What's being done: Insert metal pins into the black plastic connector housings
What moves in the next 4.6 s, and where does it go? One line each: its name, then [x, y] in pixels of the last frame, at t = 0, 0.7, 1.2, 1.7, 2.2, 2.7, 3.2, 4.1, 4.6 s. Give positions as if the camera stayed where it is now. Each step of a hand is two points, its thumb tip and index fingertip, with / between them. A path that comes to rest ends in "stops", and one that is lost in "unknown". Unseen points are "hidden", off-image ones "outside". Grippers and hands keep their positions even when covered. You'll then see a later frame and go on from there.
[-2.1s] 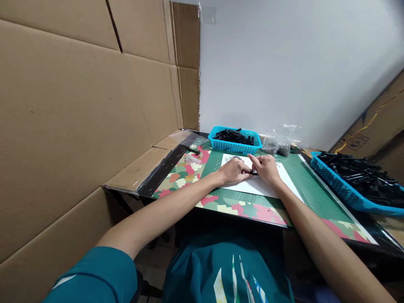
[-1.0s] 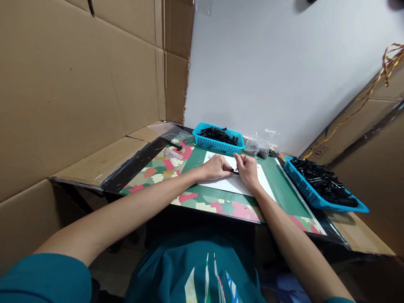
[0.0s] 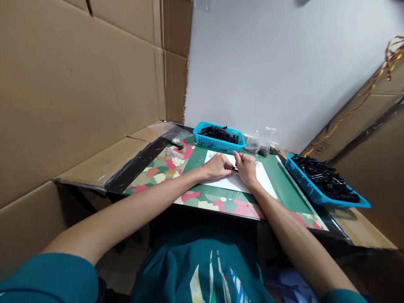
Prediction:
black plastic connector housing: [234, 169] [237, 155] [222, 144] [223, 149] [226, 150] [228, 155] [233, 156] [233, 161] [235, 164]
left hand: [233, 171]/[227, 175] [233, 158]/[234, 156] [229, 148]/[222, 145] [231, 153]/[226, 151] [233, 155]/[230, 151] [235, 160]/[233, 158] [240, 160]/[234, 161] [235, 161]/[235, 158] [236, 166]/[232, 174]
right hand: [235, 149]/[240, 164] [255, 142]/[249, 158] [247, 162]/[247, 163] [245, 164]/[246, 164] [242, 163]/[241, 165] [237, 162]/[238, 165] [239, 158]/[241, 162] [240, 158]/[243, 162] [239, 164]/[239, 167]

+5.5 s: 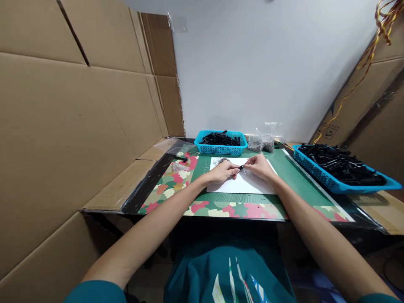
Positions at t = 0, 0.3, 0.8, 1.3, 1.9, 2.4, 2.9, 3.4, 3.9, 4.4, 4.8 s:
black plastic connector housing: [240, 167] [240, 167] [239, 167] [242, 170] [243, 171] [243, 170] [233, 154] [239, 157] [385, 171] hidden hidden
left hand: [241, 169]/[237, 179] [242, 169]/[236, 179] [240, 168]/[236, 178] [243, 172]/[245, 171] [243, 172]/[246, 175] [245, 172]/[242, 179] [237, 158]/[236, 150] [238, 163]/[240, 153] [238, 166]/[241, 166] [234, 162]/[238, 163] [203, 133]/[204, 132]
right hand: [244, 166]/[245, 169] [243, 165]/[244, 169] [241, 164]/[244, 166] [260, 143]/[250, 157] [247, 147]/[249, 166] [245, 149]/[248, 166] [254, 144]/[248, 160] [244, 148]/[246, 156] [383, 163]/[389, 174] unknown

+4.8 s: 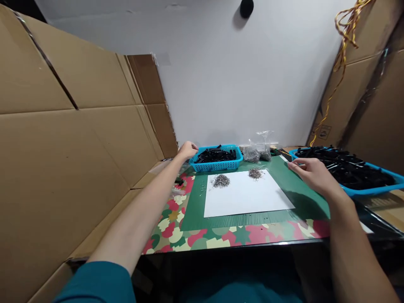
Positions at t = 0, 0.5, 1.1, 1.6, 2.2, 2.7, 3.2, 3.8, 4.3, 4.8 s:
black plastic connector housing: hidden hidden [208, 159] [215, 172] [218, 173] [221, 170] [221, 170] [222, 172] [224, 175] [224, 177]
left hand: [199, 153]/[200, 152] [204, 163]/[203, 161] [211, 157]/[208, 154] [220, 176]/[220, 172] [219, 173]/[218, 172] [221, 174]/[220, 167] [222, 173]/[224, 166] [225, 174]/[228, 172] [230, 178]/[230, 179] [231, 178]/[229, 181]
right hand: [288, 161]/[291, 170] [249, 171]/[251, 177] [230, 184]/[232, 186] [234, 180]/[238, 182] [230, 177]/[232, 179] [232, 175]/[236, 177] [231, 178]/[233, 180] [230, 173]/[235, 176] [228, 172]/[232, 174] [226, 175]/[230, 177]

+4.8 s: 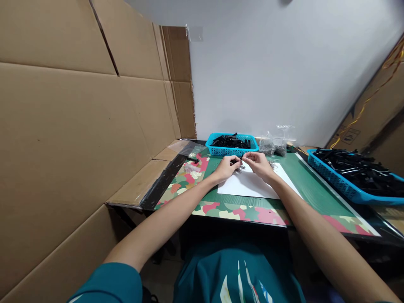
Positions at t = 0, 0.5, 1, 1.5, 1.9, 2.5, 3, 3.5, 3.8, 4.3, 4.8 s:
black plastic connector housing: [237, 160] [237, 159] [239, 157] [239, 157] [240, 158] [241, 155] [244, 151] stops
left hand: [244, 161]/[241, 164] [241, 162]/[240, 164] [244, 159]/[243, 162] [243, 159]/[242, 163] [244, 158]/[244, 162] [243, 154]/[245, 157] [243, 155]/[243, 149] [241, 154]/[244, 149] [240, 152]/[242, 151] [239, 152]/[241, 155] [240, 152]/[241, 156]

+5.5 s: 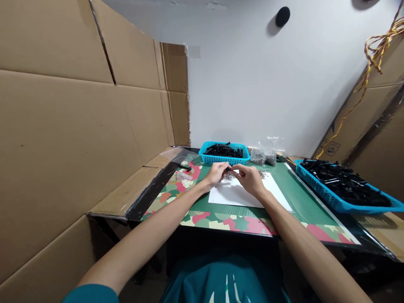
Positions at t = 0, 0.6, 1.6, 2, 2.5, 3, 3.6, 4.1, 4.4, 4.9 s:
black plastic connector housing: [229, 168] [231, 168] [242, 183] [241, 184] [240, 183] [239, 183] [224, 163] [227, 164] [227, 165] [233, 168]
left hand: [232, 160]/[231, 169] [234, 171]/[233, 166] [239, 186]/[241, 182] [238, 186]/[240, 184] [238, 186]/[240, 186] [238, 186]/[241, 185] [229, 164]/[228, 163] [231, 166]/[231, 166] [232, 167]/[233, 168] [238, 170]/[238, 172]
right hand: [232, 170]/[231, 171] [232, 168]/[235, 173] [243, 157]/[243, 177] [241, 158]/[243, 177] [239, 159]/[243, 177] [240, 159]/[243, 177] [266, 151]/[259, 162] [257, 177]/[257, 177] [252, 176]/[254, 178] [241, 168]/[243, 171]

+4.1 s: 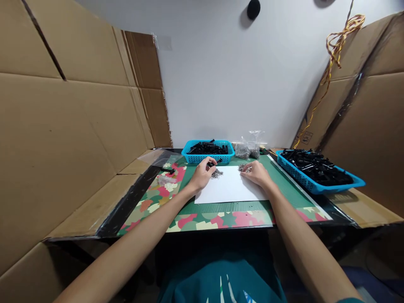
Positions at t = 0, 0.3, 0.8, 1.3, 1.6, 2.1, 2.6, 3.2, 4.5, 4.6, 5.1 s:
black plastic connector housing: [211, 164] [212, 165] [218, 167] [224, 169] [221, 169] [220, 172] [223, 173] [224, 176] [227, 179] [227, 179] [229, 181]
left hand: [216, 166]/[216, 165] [217, 167]/[218, 168] [223, 169]/[223, 171] [225, 173]/[226, 176] [223, 171]/[222, 174] [224, 173]/[223, 176] [225, 175]/[225, 169] [228, 178]/[228, 180] [231, 180]/[231, 181] [231, 181]/[232, 181] [230, 184]/[233, 182]
right hand: [242, 174]/[243, 173] [238, 173]/[240, 175] [225, 167]/[228, 169] [222, 172]/[225, 166] [224, 170]/[225, 169] [225, 173]/[225, 176] [233, 168]/[232, 171] [232, 174]/[229, 175] [244, 153]/[239, 171] [244, 152]/[240, 174] [236, 156]/[237, 175]

